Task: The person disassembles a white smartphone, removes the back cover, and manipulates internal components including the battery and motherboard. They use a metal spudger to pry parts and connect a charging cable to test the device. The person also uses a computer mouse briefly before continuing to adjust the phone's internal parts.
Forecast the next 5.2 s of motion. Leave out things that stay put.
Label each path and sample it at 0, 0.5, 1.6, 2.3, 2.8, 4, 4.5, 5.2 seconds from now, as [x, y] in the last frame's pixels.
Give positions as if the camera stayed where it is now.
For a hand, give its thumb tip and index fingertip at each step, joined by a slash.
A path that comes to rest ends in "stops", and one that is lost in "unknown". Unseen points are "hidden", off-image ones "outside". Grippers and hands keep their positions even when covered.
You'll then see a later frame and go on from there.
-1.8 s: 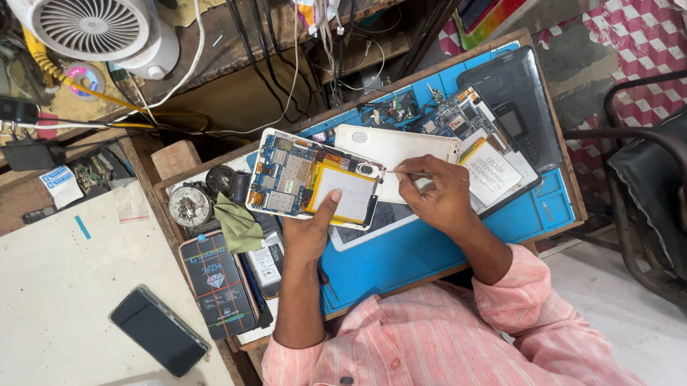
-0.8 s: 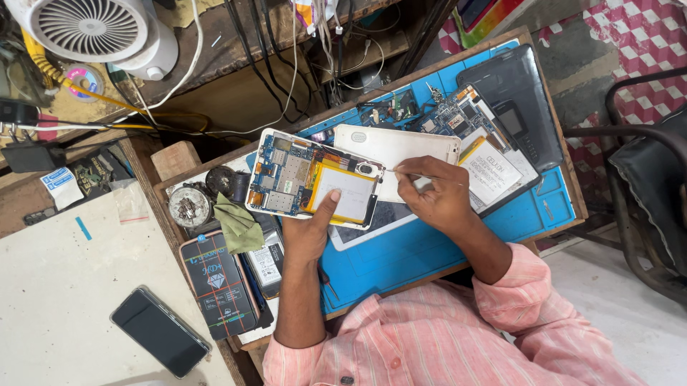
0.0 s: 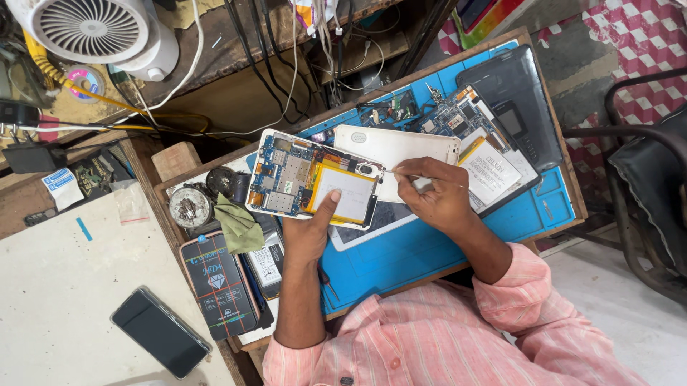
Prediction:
opened white smartphone with exposed battery: [316, 179] [315, 180] [315, 181] [314, 180] [328, 179] [352, 169] [354, 169] [365, 160]
metal spudger: [413, 175] [414, 174] [415, 178] [413, 177] [452, 164] [467, 154] [469, 152] [463, 149]
left hand: [337, 195]/[322, 175] [336, 195]/[321, 174] [336, 195]/[322, 176] [335, 195]/[321, 176] [347, 197]/[330, 170] [365, 184]/[357, 158] [368, 180]/[361, 156] [377, 169]/[368, 147]
right hand: [400, 177]/[400, 168] [400, 175]/[400, 165] [401, 178]/[399, 170] [400, 178]/[400, 169] [418, 165]/[423, 158] [437, 153]/[440, 146] [438, 151]/[442, 144] [440, 143]/[437, 137]

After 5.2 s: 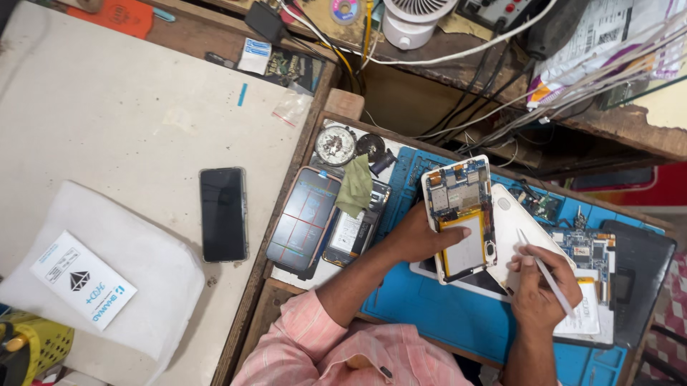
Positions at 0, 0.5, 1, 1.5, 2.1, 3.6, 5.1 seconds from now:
opened white smartphone with exposed battery: [459, 219] [458, 229] [447, 221] [449, 219] [489, 258] [473, 254] [471, 251]
metal spudger: [545, 273] [536, 274] [542, 275] [534, 264] hidden hidden hidden
yellow cable with plug: [346, 64] [346, 64] [346, 64] [346, 64] [346, 64] [358, 49] [339, 45]
left hand: [466, 232]/[469, 211] [474, 230]/[474, 206] [461, 209]/[465, 200] [470, 214]/[473, 202] [500, 265]/[513, 227] [340, 68]/[334, 46] [316, 21]/[324, 11]
right hand: [528, 255]/[530, 248] [528, 264]/[537, 240] [538, 286]/[545, 243] [561, 271]/[562, 237] [475, 272]/[541, 215] [452, 271]/[491, 219] [451, 272]/[488, 221]

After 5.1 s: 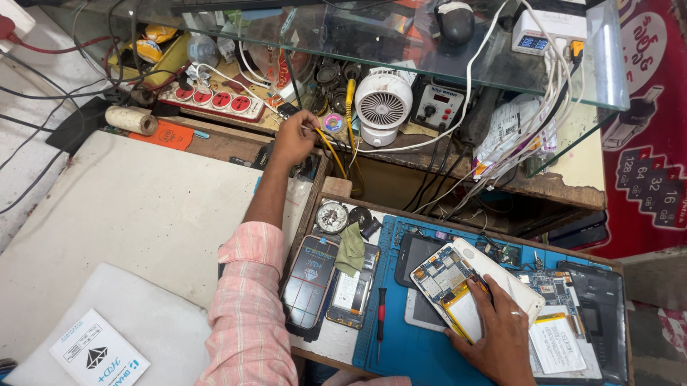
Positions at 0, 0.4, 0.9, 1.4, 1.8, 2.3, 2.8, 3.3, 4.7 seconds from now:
yellow cable with plug: [330, 148] [342, 146] [335, 144] [317, 149] [331, 140] [362, 95] [371, 59] [332, 56] [381, 93]
left hand: [312, 133]/[318, 126] [323, 136]/[324, 125] [311, 130]/[312, 123] [314, 120]/[312, 113] [326, 131]/[322, 119] [307, 168]/[313, 156] [333, 145]/[335, 141] [247, 91]/[263, 89] [274, 148]/[280, 152]
right hand: [450, 335]/[472, 280] [449, 335]/[472, 280] [449, 335]/[471, 280] [423, 285]/[431, 240] [333, 162]/[338, 157] [383, 102]/[392, 99] [395, 78]/[400, 79] [407, 104]/[413, 105] [463, 85]/[460, 92]

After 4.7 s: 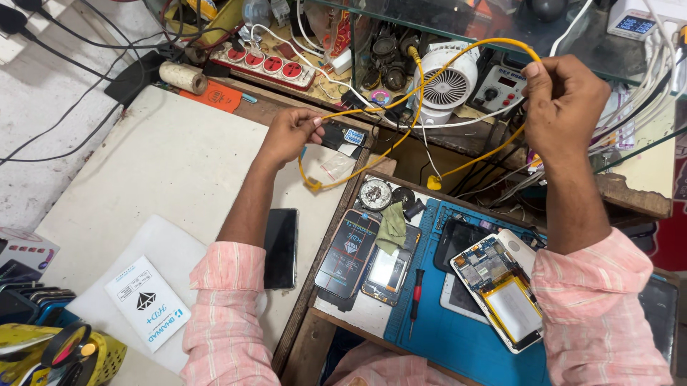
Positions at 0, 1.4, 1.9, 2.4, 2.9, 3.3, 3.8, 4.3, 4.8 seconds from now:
yellow cable with plug: [440, 71] [461, 66] [464, 33] [471, 46] [395, 90] [314, 52] [320, 10] [287, 224] [302, 231]
left hand: [319, 120]/[323, 123] [363, 102]/[364, 107] [363, 67]/[377, 73] [338, 101]/[330, 70] [466, 131]/[474, 128] [326, 39]/[346, 79] [199, 107]/[193, 112] [211, 66]/[233, 57] [268, 71]/[269, 72]
right hand: [537, 68]/[530, 76] [557, 73]/[550, 86] [570, 67]/[564, 78] [540, 78]/[549, 76] [483, 74]/[495, 40] [433, 167]/[440, 137] [414, 167]/[410, 161] [453, 171]/[453, 163] [452, 210]/[453, 187]

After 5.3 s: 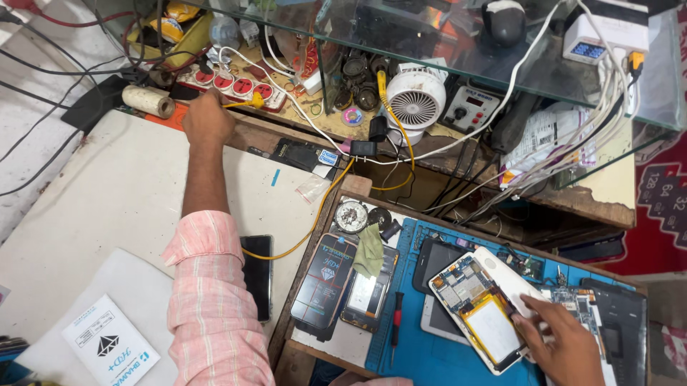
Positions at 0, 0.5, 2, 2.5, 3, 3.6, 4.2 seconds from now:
opened white smartphone with exposed battery: [480, 312] [480, 312] [480, 312] [480, 312] [480, 312] [480, 312] [492, 322]
yellow cable with plug: [295, 248] [300, 244] [310, 227] [312, 225] [309, 231] [283, 256] [283, 256]
black computer mouse: [503, 23] [503, 23] [503, 23] [503, 23] [503, 23] [503, 23] [490, 27]
left hand: [221, 105]/[224, 97] [234, 89]/[234, 93] [255, 74]/[252, 78] [258, 80]/[255, 75] [254, 87]/[253, 86] [296, 89]/[291, 59] [465, 319]/[490, 287]
right hand: [512, 317]/[522, 298] [543, 328]/[568, 306] [526, 350]/[542, 332] [532, 351]/[553, 334] [539, 348]/[551, 330] [539, 354]/[553, 335] [461, 63]/[484, 6]

